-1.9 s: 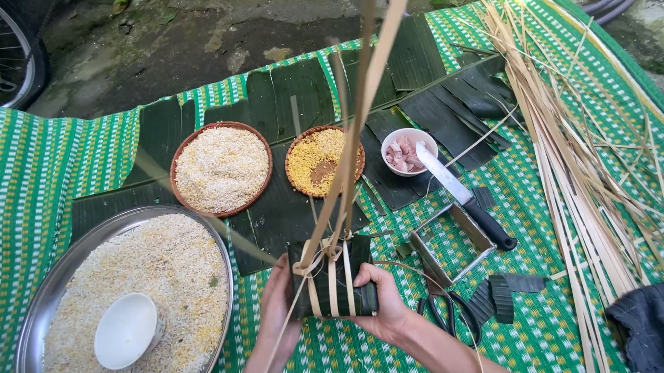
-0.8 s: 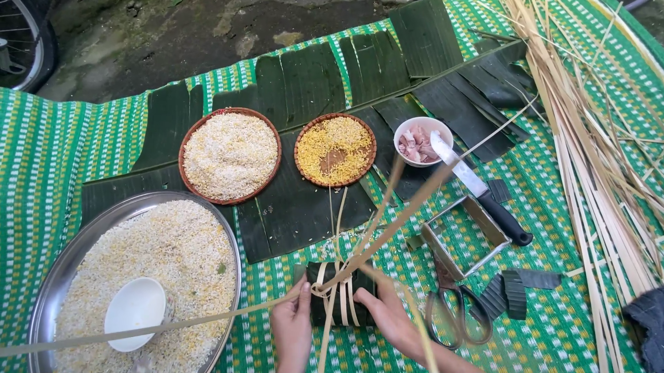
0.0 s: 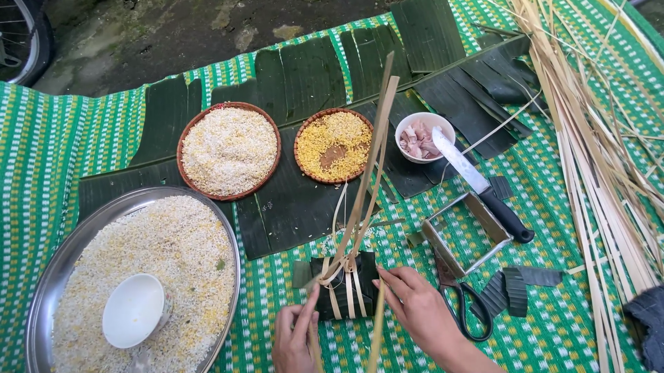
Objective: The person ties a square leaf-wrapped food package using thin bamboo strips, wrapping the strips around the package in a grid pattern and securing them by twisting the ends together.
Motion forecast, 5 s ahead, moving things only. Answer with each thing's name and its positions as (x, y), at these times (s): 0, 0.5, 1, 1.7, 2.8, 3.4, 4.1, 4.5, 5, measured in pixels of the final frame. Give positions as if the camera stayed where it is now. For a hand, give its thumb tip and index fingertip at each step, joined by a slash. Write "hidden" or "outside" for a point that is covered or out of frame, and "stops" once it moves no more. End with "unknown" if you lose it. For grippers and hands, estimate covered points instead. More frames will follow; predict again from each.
thin bamboo tying strip: (381, 295) (373, 292) (365, 280) (352, 282) (352, 280) (348, 285) (351, 285) (348, 277) (348, 279)
left hand: (316, 313)/(315, 287) (342, 312)/(347, 287) (342, 288)/(346, 286) (349, 297)/(352, 279) (332, 294)/(336, 276) (326, 290)/(326, 286) (327, 281)/(329, 278) (327, 280)/(323, 280) (326, 286)/(319, 283)
right hand: (381, 290)/(379, 265) (376, 297)/(368, 280) (364, 301)/(356, 286) (352, 297)/(351, 281) (368, 273)/(362, 274) (369, 283)/(368, 288) (372, 285)/(379, 292) (368, 273)/(374, 278) (372, 278)/(377, 281)

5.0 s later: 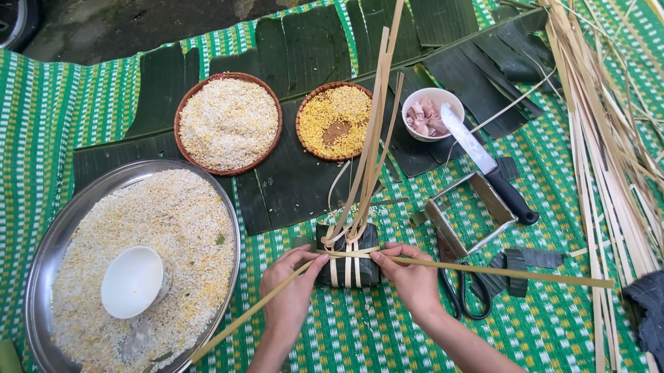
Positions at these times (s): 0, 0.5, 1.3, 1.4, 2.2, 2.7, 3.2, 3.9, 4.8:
thin bamboo tying strip: (350, 254) (350, 254) (351, 252) (351, 252) (353, 251) (355, 252) (355, 251) (349, 248) (339, 245)
left hand: (327, 260)/(320, 257) (324, 256)/(321, 257) (323, 250)/(321, 251) (323, 249)/(320, 251) (326, 248)/(324, 248) (327, 252)/(327, 250) (328, 250)/(328, 248) (322, 236)/(320, 242) (299, 247)/(302, 252)

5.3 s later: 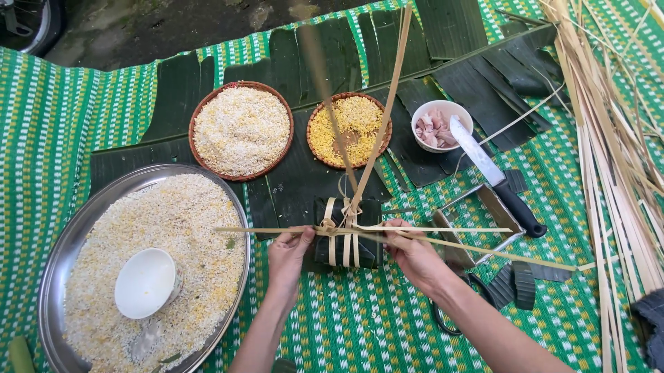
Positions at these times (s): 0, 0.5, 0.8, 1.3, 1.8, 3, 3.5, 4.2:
square leaf-wrapped package: (348, 234) (345, 253) (337, 284) (340, 279) (346, 286) stops
thin bamboo tying strip: (348, 232) (355, 262) (346, 265) (346, 272) (355, 275) (355, 280) stops
left hand: (311, 227)/(311, 226) (312, 247)/(309, 234) (322, 248)/(329, 242) (324, 247)/(332, 247) (349, 267)/(356, 266) (353, 284)/(347, 254) (355, 283)/(360, 248) (338, 249)/(308, 217)
right hand: (386, 226)/(387, 228) (379, 250)/(378, 249) (374, 286)/(373, 279) (376, 301)/(368, 298) (370, 308)/(363, 308) (356, 290)/(357, 273) (363, 282)/(355, 274) (367, 287)/(363, 281)

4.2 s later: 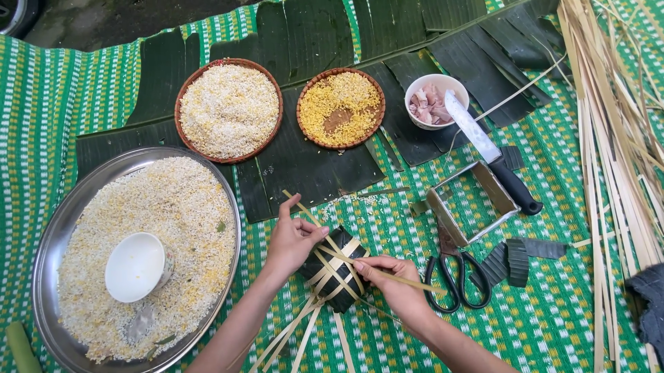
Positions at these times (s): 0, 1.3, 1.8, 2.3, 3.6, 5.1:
square leaf-wrapped package: (336, 270) (340, 270) (323, 238) (319, 220) (350, 247) (354, 251)
thin bamboo tying strip: (340, 258) (346, 266) (323, 244) (325, 244) (355, 236) (360, 248)
left hand: (327, 229)/(297, 197) (322, 233)/(329, 225) (286, 206)/(289, 184) (281, 187)/(291, 165) (330, 241)/(331, 251) (355, 256)/(360, 243)
right hand: (357, 267)/(353, 261) (372, 290)/(367, 288) (369, 247)/(363, 232) (371, 229)/(355, 222) (400, 259)/(380, 255) (375, 259)/(360, 248)

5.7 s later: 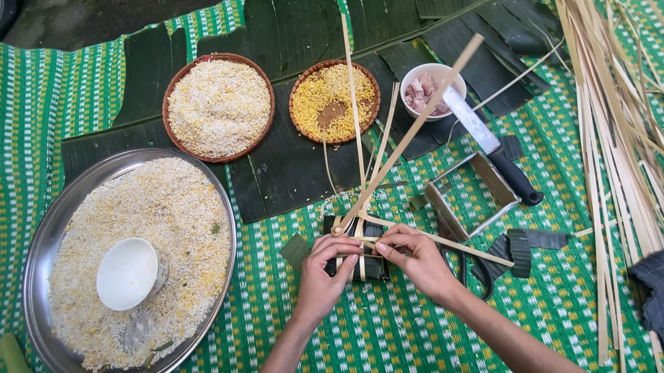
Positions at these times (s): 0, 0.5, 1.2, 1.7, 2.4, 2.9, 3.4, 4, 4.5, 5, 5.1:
left hand: (358, 256)/(363, 253) (354, 258)/(358, 258) (355, 258)/(358, 258) (355, 258)/(358, 258) (356, 255)/(360, 257) (354, 257)/(358, 254) (356, 256)/(360, 256) (351, 254)/(358, 252) (341, 249)/(341, 246) (359, 260)/(343, 237) (358, 260)/(343, 237)
right hand: (377, 248)/(369, 250) (384, 244)/(389, 256) (378, 245)/(382, 258) (364, 252)/(370, 239) (365, 283)/(366, 244) (394, 259)/(387, 242) (376, 273)/(373, 242) (366, 265)/(364, 239) (362, 254)/(369, 249) (365, 258)/(372, 246) (366, 259)/(369, 244)

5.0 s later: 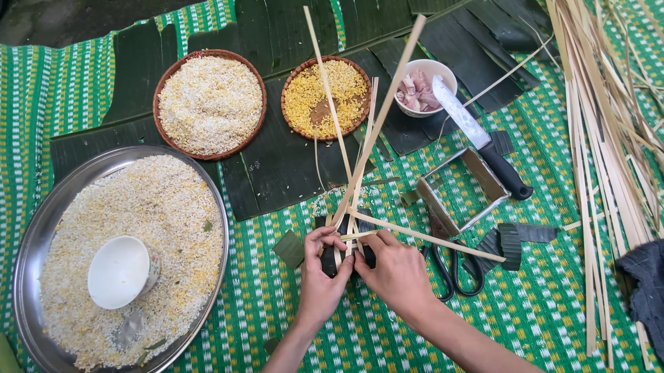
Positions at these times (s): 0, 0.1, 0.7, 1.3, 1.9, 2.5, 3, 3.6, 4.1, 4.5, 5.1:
left hand: (350, 255)/(335, 232) (350, 255)/(334, 232) (345, 253)/(335, 236) (346, 254)/(337, 235) (336, 250)/(335, 234) (350, 252)/(331, 225) (361, 255)/(330, 225) (360, 256)/(335, 231) (364, 252)/(336, 223) (364, 252)/(336, 224) (362, 240)/(335, 222)
right hand: (357, 253)/(364, 241) (358, 253)/(361, 239) (371, 255)/(362, 249) (369, 251)/(361, 254) (382, 253)/(365, 246) (359, 238)/(368, 241) (368, 237)/(369, 242) (357, 242)/(364, 250) (374, 235)/(369, 237) (380, 236)/(378, 242) (376, 236)/(386, 248)

